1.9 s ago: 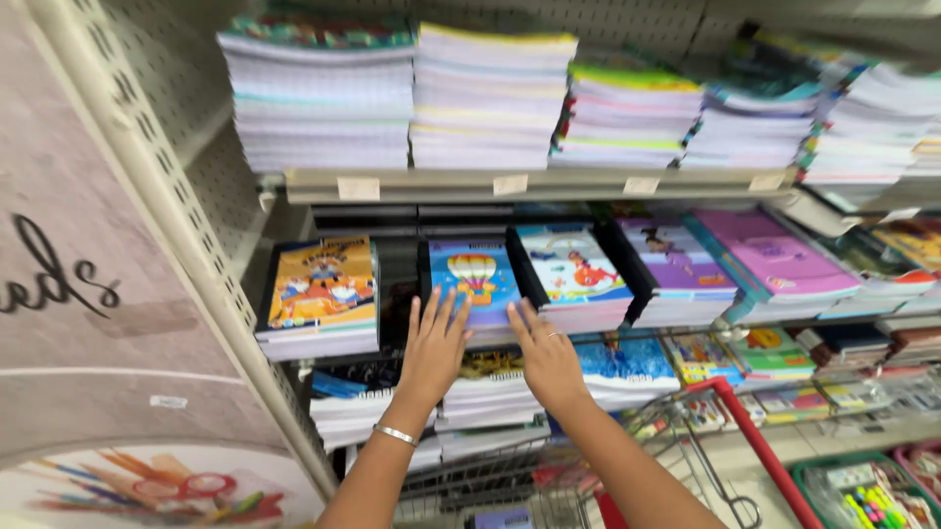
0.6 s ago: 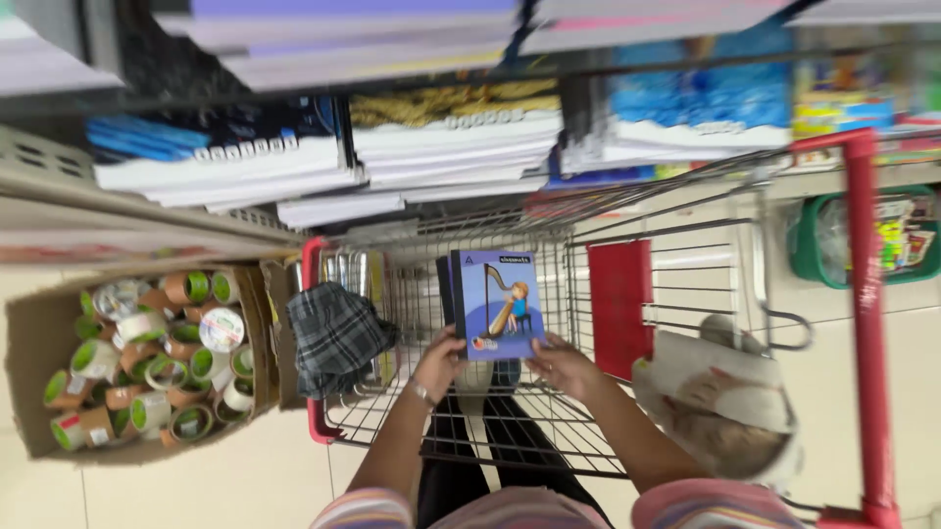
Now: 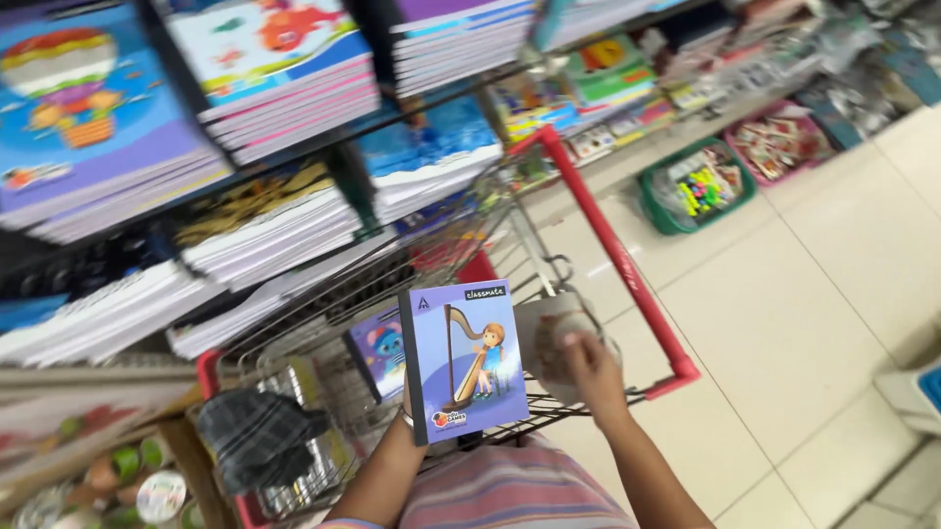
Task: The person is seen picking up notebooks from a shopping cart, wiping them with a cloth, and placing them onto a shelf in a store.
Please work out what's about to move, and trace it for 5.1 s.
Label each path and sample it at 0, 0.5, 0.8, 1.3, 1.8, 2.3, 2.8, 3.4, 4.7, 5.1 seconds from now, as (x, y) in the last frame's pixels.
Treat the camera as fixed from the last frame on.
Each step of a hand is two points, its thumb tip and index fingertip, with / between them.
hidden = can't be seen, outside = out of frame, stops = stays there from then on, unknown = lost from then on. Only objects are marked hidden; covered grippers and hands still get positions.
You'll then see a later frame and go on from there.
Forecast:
purple notebook with harp player cover: (463, 360) (511, 391) (435, 394) (353, 427) (368, 408) (326, 420) (342, 436) (388, 461) (408, 432) (414, 414)
beige wiping cloth: (559, 341) (569, 346) (500, 387) (401, 339) (438, 393) (408, 387) (412, 388) (425, 361) (414, 361) (404, 353)
left hand: (434, 343)/(474, 337) (422, 346)/(489, 333) (376, 368)/(423, 333) (314, 410)/(372, 360) (305, 410)/(366, 376) (299, 413)/(350, 388) (343, 449)/(347, 372) (402, 424)/(400, 387) (398, 426)/(399, 398) (409, 419)/(425, 386)
right hand: (567, 342)/(562, 344) (595, 322)/(586, 322) (482, 451)/(478, 443) (412, 403)/(400, 357) (423, 313)/(415, 291) (406, 480)/(361, 468) (376, 364)/(366, 321) (340, 384)/(352, 377) (398, 340)/(406, 343) (408, 310)/(410, 315)

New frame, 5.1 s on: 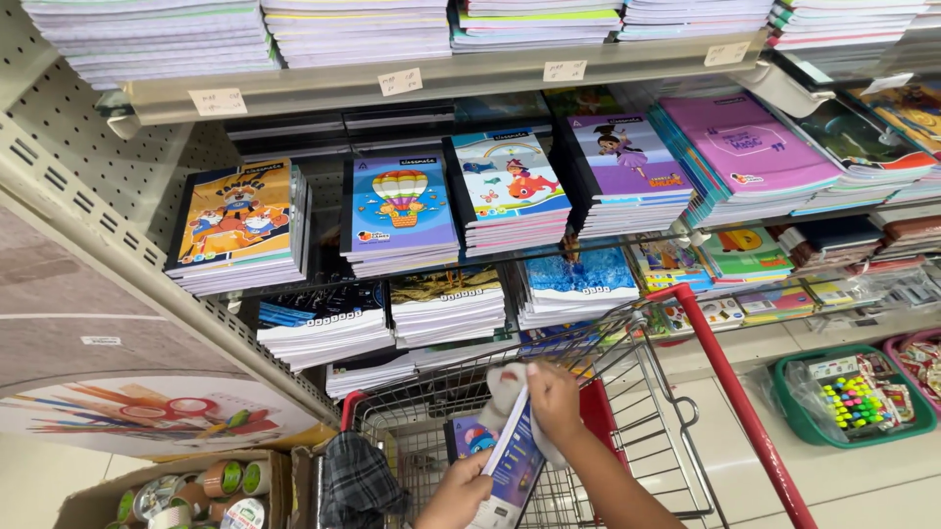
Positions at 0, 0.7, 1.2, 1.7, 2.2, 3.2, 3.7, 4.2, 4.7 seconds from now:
purple notebook with harp player cover: (510, 463) (519, 444) (620, 513) (593, 490) (510, 418) (426, 251) (429, 218) (412, 226) (412, 226)
purple notebook with blue mouse cover: (470, 438) (470, 438) (470, 438) (470, 438) (470, 438) (470, 438) (470, 438) (470, 438) (494, 473)
beige wiping cloth: (518, 400) (589, 445) (656, 478) (672, 479) stops
left hand: (492, 485)/(512, 459) (491, 468)/(499, 458) (590, 519)/(607, 506) (569, 497)/(582, 483) (477, 442)/(497, 409) (381, 295)/(368, 268) (386, 271)/(376, 253) (413, 366)/(407, 357) (481, 516)/(468, 510)
right hand: (522, 372)/(521, 379) (650, 402)/(624, 408) (695, 470)/(710, 448) (624, 460)/(625, 437) (542, 438)/(529, 416) (451, 299)/(470, 258) (463, 270)/(477, 241) (491, 362)/(501, 346) (528, 506)/(550, 496)

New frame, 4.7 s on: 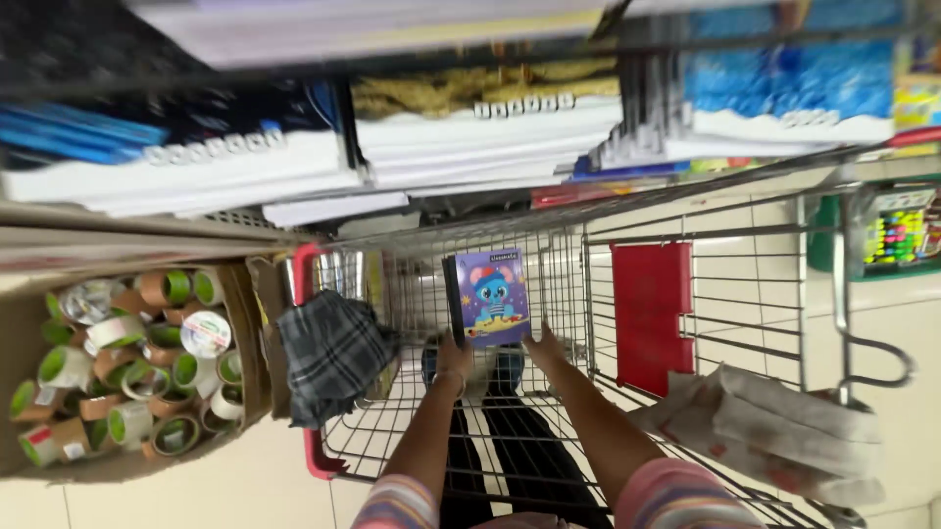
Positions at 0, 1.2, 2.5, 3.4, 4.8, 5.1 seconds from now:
purple notebook with blue mouse cover: (488, 297) (603, 349) (544, 350) (499, 353) (540, 363) (577, 373)
beige wiping cloth: (765, 433) (765, 433) (562, 416) (624, 419) (655, 429) (783, 400)
left hand: (469, 337)/(454, 326) (578, 323)/(614, 333) (461, 309)/(548, 306) (412, 320)/(491, 306) (499, 360)/(534, 343) (554, 347)/(577, 350)
right hand: (521, 332)/(545, 320) (672, 441)/(651, 427) (512, 443)/(507, 411) (529, 502)/(535, 469) (778, 359)/(751, 352) (896, 387)/(919, 391)

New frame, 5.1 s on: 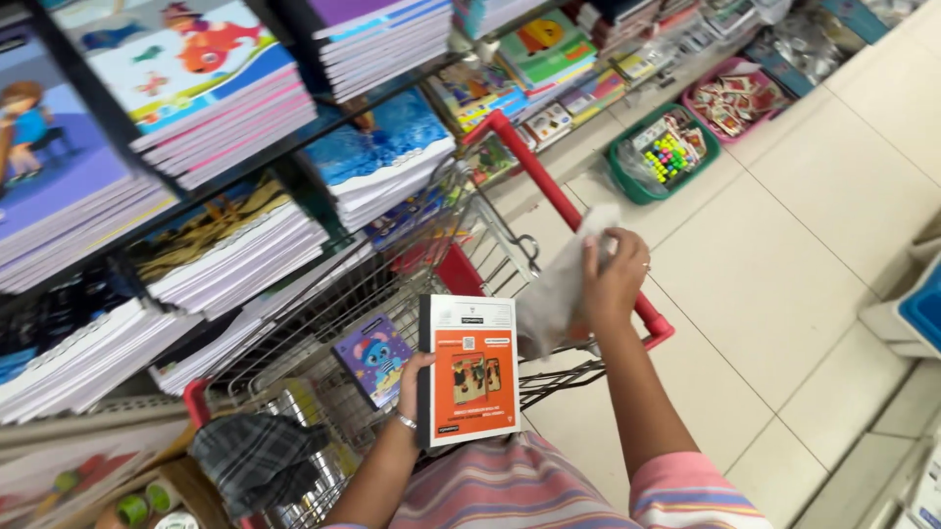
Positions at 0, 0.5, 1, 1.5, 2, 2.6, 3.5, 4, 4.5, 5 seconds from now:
purple notebook with blue mouse cover: (469, 369) (484, 374) (247, 364) (40, 160) (19, 118) (27, 113) (106, 200) stops
purple notebook with blue mouse cover: (373, 360) (373, 360) (373, 360) (373, 360) (373, 360) (373, 360) (373, 360) (417, 376) (430, 364) (446, 367)
beige wiping cloth: (562, 291) (544, 317) (560, 297) stops
left hand: (428, 357)/(456, 351) (449, 366)/(476, 356) (285, 402)/(276, 364) (135, 254)/(60, 235) (111, 224)/(63, 206) (123, 230)/(67, 212) (311, 332)/(274, 318) (419, 415)/(409, 415) (425, 399)/(415, 397) (384, 355)/(424, 335)
right hand: (596, 240)/(613, 234) (544, 298)/(562, 272) (401, 336)/(378, 298) (240, 173)/(231, 137) (220, 162)/(241, 106) (243, 180)/(245, 126) (386, 293)/(385, 302) (447, 382)/(464, 358) (466, 364)/(468, 362) (504, 396)/(492, 378)

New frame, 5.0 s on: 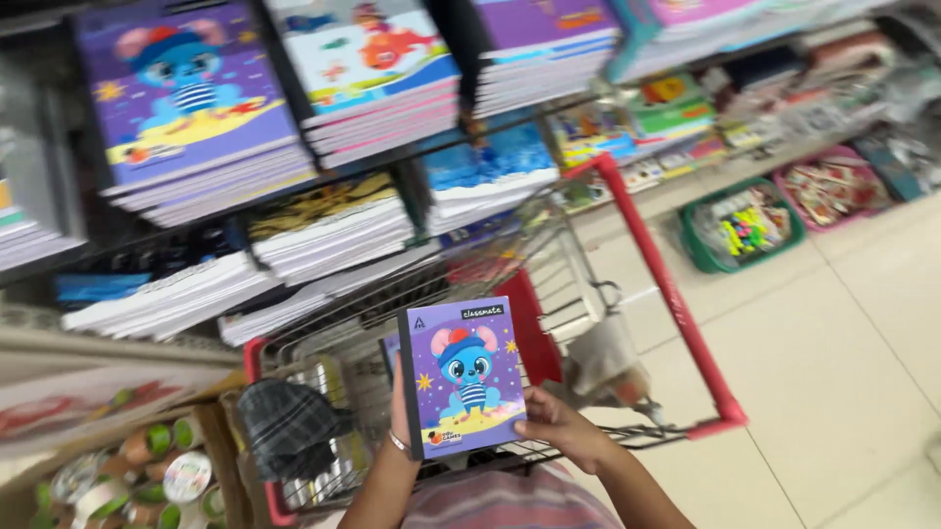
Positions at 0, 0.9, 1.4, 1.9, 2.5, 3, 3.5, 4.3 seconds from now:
purple notebook with blue mouse cover: (463, 376) (508, 388) (464, 385) (457, 391) (423, 366) (424, 358) (434, 360) (445, 384)
beige wiping cloth: (606, 364) (568, 374) (508, 376) (500, 376) (491, 406) (417, 404) (384, 384) (459, 365)
left hand: (403, 347)/(447, 337) (429, 351)/(500, 344) (404, 367)/(474, 342) (423, 369)/(445, 372) (367, 354)/(397, 337) (338, 364)/(409, 350) (347, 372)/(408, 343) (445, 402)/(452, 365)
right hand: (517, 423)/(507, 400) (578, 380)/(569, 358) (481, 393)/(478, 358) (462, 318)/(475, 319) (507, 354)/(510, 357) (398, 443)/(381, 409) (390, 411)/(376, 370) (420, 321)/(421, 321)

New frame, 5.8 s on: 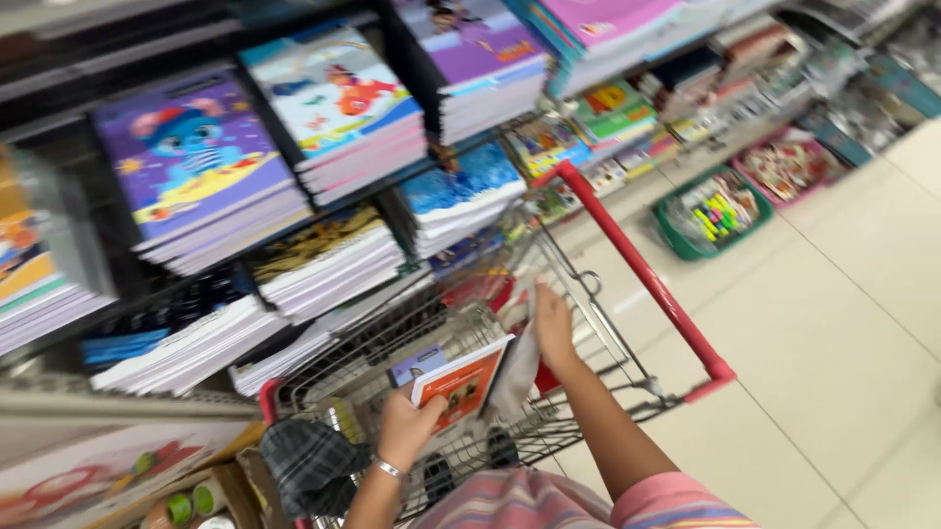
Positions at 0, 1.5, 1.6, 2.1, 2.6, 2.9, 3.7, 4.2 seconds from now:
purple notebook with blue mouse cover: (462, 385) (322, 268) (300, 257) (265, 144) (261, 140) (204, 262) stops
purple notebook with harp player cover: (419, 364) (419, 364) (419, 364) (419, 364) (419, 364) (419, 364) (445, 399) (446, 413)
beige wiping cloth: (515, 360) (598, 329) stops
left hand: (443, 397)/(447, 390) (363, 342)/(311, 311) (352, 345)/(270, 294) (220, 230)/(170, 203) (219, 229)/(188, 204) (257, 263)/(195, 246) (452, 440)/(427, 442) (455, 434)/(457, 436)
right hand: (541, 283)/(523, 303) (393, 383)/(389, 335) (369, 335)/(370, 276) (297, 144)/(296, 123) (291, 203)/(274, 142) (305, 214)/(275, 169) (474, 413)/(490, 395) (471, 420)/(472, 418)

